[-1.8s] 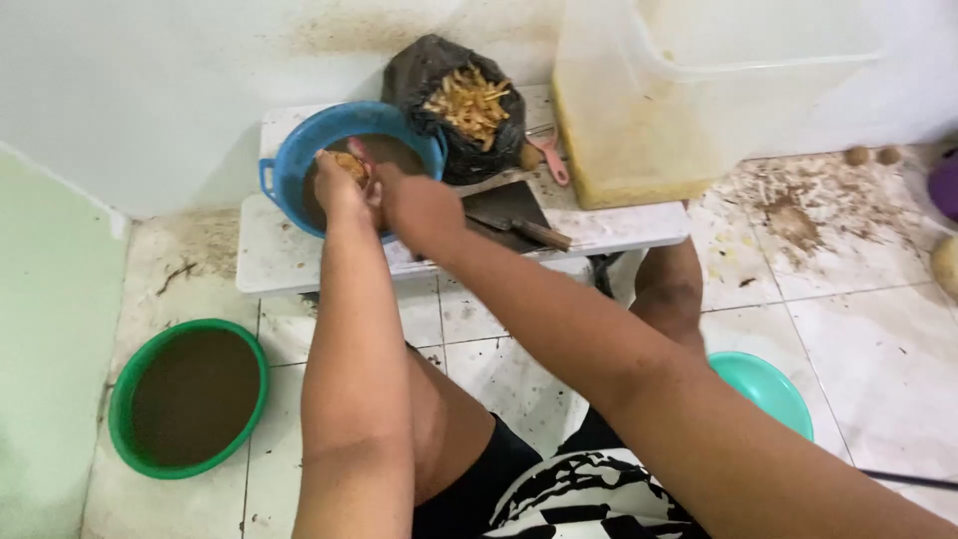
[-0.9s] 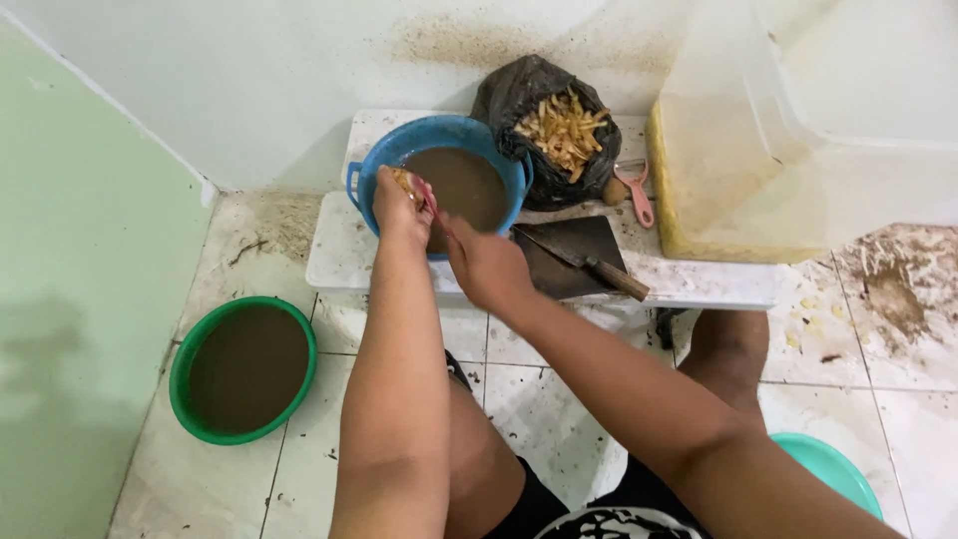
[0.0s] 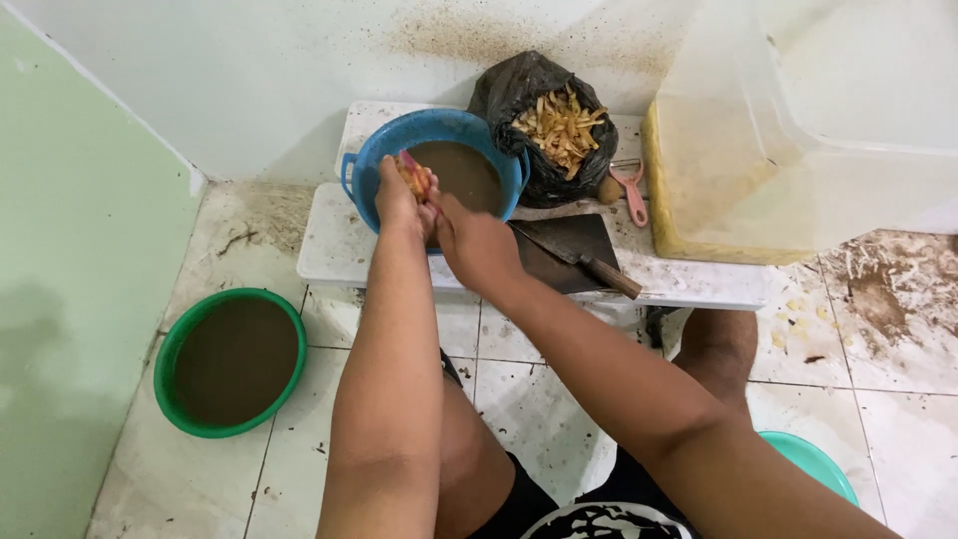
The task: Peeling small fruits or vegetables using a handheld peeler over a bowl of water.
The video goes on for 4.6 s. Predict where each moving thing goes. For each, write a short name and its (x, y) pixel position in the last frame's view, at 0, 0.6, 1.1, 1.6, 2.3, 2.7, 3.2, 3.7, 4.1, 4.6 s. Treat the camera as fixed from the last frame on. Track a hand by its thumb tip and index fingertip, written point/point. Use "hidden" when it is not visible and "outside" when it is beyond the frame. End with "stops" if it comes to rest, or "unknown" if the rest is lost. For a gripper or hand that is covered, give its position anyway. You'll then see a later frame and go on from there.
yellow-brown potato: (413, 180) (411, 179) (403, 173) (400, 180) (425, 180) (420, 188) (436, 185) (427, 179) (409, 170) (413, 171)
red toothbrush: (422, 183) (435, 194) (463, 210) (422, 197) (427, 196) (426, 196) (444, 187) (452, 192) (471, 196) (439, 187)
left hand: (391, 154)/(409, 168) (393, 164)/(414, 178) (381, 151)/(400, 169) (377, 156)/(402, 170) (402, 165)/(429, 175) (398, 168)/(418, 176) (416, 168)/(432, 178) (411, 156)/(428, 172) (393, 150)/(408, 160) (396, 150)/(412, 164)
right hand: (436, 219)/(435, 214) (456, 234)/(449, 217) (481, 226)/(471, 219) (438, 232)/(434, 223) (439, 224)/(435, 214) (442, 233)/(443, 231) (456, 229)/(455, 224) (458, 229)/(459, 235) (478, 215)/(481, 222) (457, 215)/(450, 197)

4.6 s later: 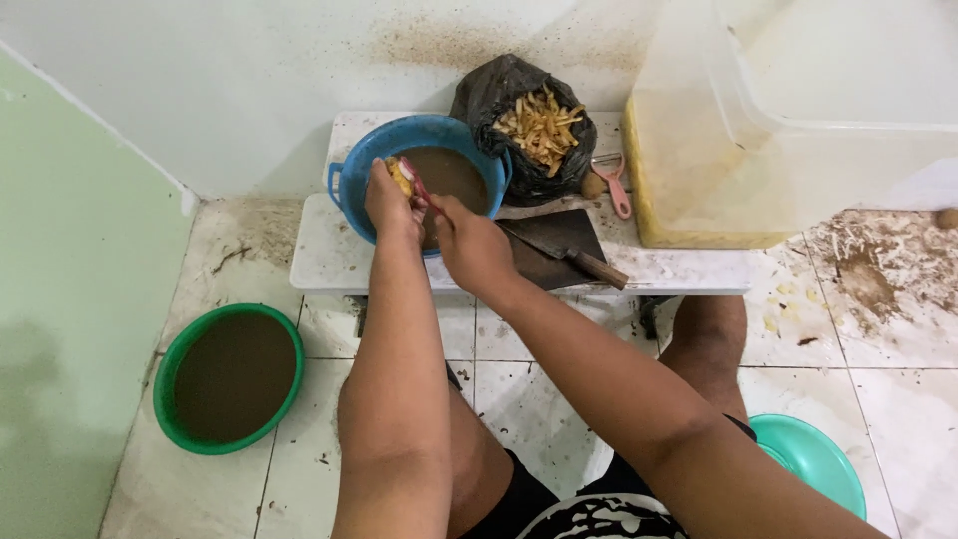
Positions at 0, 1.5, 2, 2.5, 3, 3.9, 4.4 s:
red toothbrush: (422, 190) (448, 188) (419, 179) (418, 184) (423, 181) (437, 200) (415, 205)
left hand: (380, 157)/(397, 171) (372, 151)/(378, 173) (391, 151)/(401, 163) (388, 159)/(400, 163) (384, 153)/(396, 165) (376, 157)/(381, 170) (370, 169)/(392, 170)
right hand: (441, 216)/(434, 199) (459, 208)/(458, 207) (436, 203)/(430, 188) (432, 209)/(429, 205) (433, 206)/(430, 203) (461, 224)/(452, 208) (434, 237)/(429, 230)

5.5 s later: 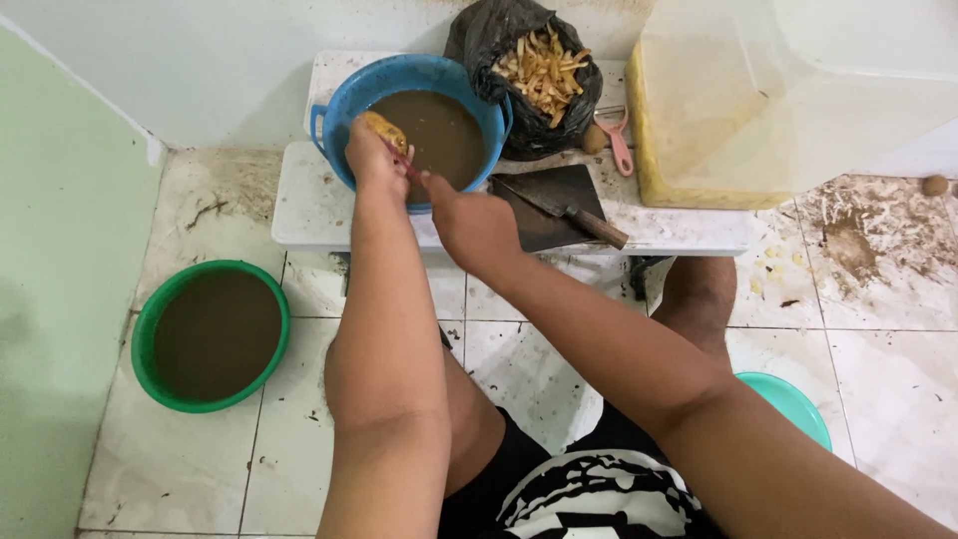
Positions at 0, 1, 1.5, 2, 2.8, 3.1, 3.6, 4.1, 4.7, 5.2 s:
yellow-brown potato: (385, 132) (379, 129) (385, 134) (368, 135) (386, 132) (370, 140) (361, 138) (367, 137) stops
red toothbrush: (410, 168) (395, 137) (387, 143) (427, 149) (411, 146) (418, 173) (414, 170) (410, 161) (413, 156) (413, 153)
left hand: (365, 111)/(375, 130) (354, 115)/(369, 122) (359, 119)/(380, 126) (337, 94)/(349, 121) (366, 104)/(397, 114) (341, 112)/(368, 121) (324, 121)/(358, 122) (327, 117)/(366, 125) (337, 115)/(375, 124) (336, 113)/(372, 123)
right hand: (437, 203)/(441, 205) (405, 174)/(410, 172) (408, 175)/(408, 154) (451, 170)/(439, 164) (429, 183)/(421, 163) (439, 209)/(432, 195) (443, 201)/(429, 181) (430, 197)/(420, 176) (428, 193)/(416, 174) (425, 187)/(414, 167)

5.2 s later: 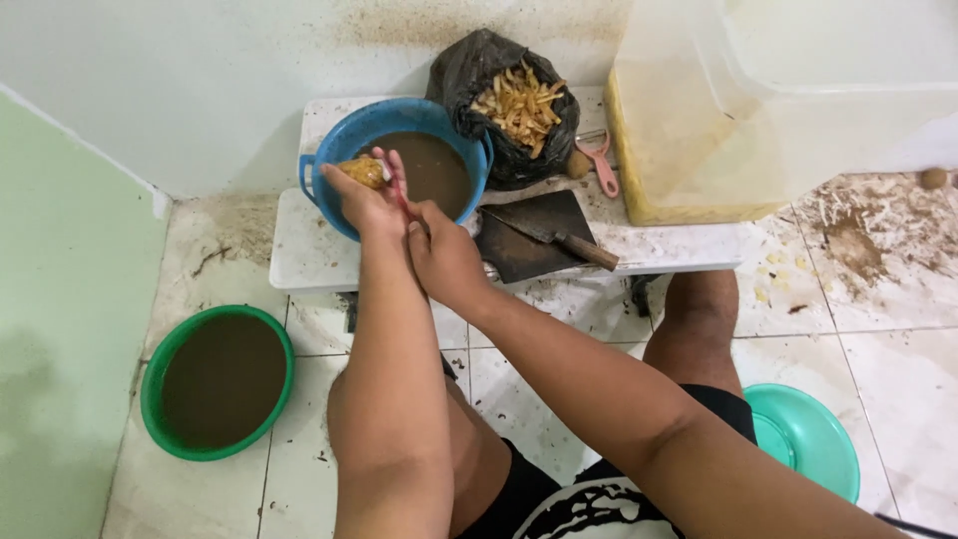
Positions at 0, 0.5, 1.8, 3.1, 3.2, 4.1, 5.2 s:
yellow-brown potato: (361, 172) (366, 170) (387, 157) (388, 166) (382, 160) hidden (370, 164)
red toothbrush: (401, 195) (403, 192) (418, 178) (395, 171) (387, 161) (402, 181) (400, 180)
left hand: (329, 160)/(365, 165) (328, 160)/(364, 158) (363, 128)/(378, 142) (369, 159)/(377, 150) (354, 150)/(371, 142) (359, 148)/(375, 142) (341, 142)/(359, 145)
right hand: (414, 226)/(404, 208) (421, 216)/(407, 205) (444, 201)/(431, 184) (413, 206)/(408, 190) (402, 194)/(401, 186) (429, 226)/(420, 196) (426, 209)/(419, 191)

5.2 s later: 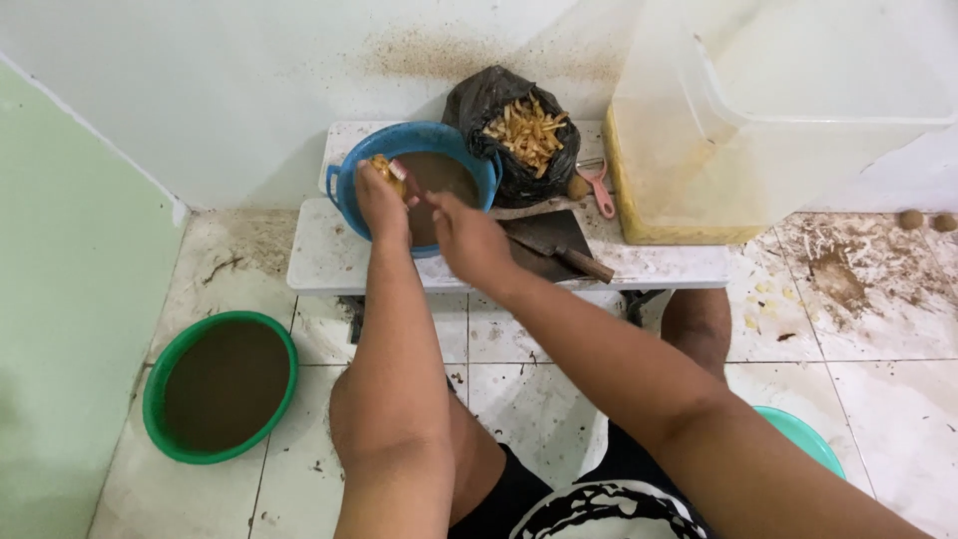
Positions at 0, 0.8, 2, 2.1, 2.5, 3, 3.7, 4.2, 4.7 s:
yellow-brown potato: (386, 175) (408, 178) (413, 178) (406, 175) (402, 180) (409, 175) (396, 189) (397, 189) (403, 180)
red toothbrush: (415, 187) (424, 176) (458, 192) (459, 168) (448, 183) (452, 149) (451, 175) (450, 177) (453, 187)
left hand: (362, 154)/(377, 159) (402, 146)/(395, 162) (426, 161)/(413, 171) (415, 157)/(399, 164) (382, 158)/(396, 170) (394, 152)/(399, 166) (381, 167)/(388, 183) (385, 170)/(393, 178) (393, 164)/(403, 174)
right hand: (437, 213)/(431, 198) (438, 200)/(432, 193) (471, 192)/(466, 202) (480, 175)/(468, 175) (475, 206)/(461, 193) (473, 172)/(462, 164) (471, 201)/(459, 186) (464, 205)/(451, 196) (470, 214)/(460, 202)

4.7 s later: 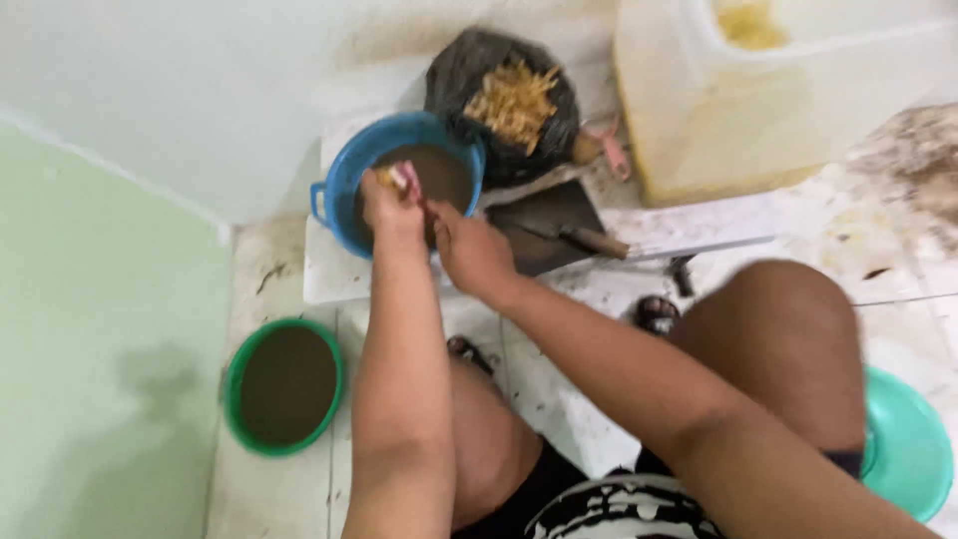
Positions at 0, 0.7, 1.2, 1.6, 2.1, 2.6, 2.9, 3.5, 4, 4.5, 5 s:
yellow-brown potato: (389, 180) (391, 181) (375, 186) (365, 193) (367, 192) (361, 194) (362, 193) (368, 192) (366, 188) (360, 186) (372, 186)
red toothbrush: (416, 196) (413, 192) (432, 214) (430, 221) (423, 231) (391, 207) (384, 204) (388, 211) (391, 211) (385, 216) (395, 210)
left hand: (374, 167)/(389, 173) (370, 164)/(381, 179) (350, 171)/(360, 188) (341, 180)/(350, 193) (342, 180)/(354, 191) (344, 174)/(344, 194) (352, 176)/(356, 190) (343, 180)/(357, 192) (339, 175)/(354, 185) (339, 174)/(344, 184) (349, 168)/(350, 179)
right hand: (438, 224)/(430, 208) (440, 225)/(427, 195) (447, 218)/(449, 228) (440, 235)/(447, 244) (438, 227)/(436, 229) (413, 233)/(403, 214) (408, 234)/(395, 216) (413, 243)/(402, 224) (411, 242)/(397, 220) (404, 251)/(390, 226) (409, 245)/(395, 219)

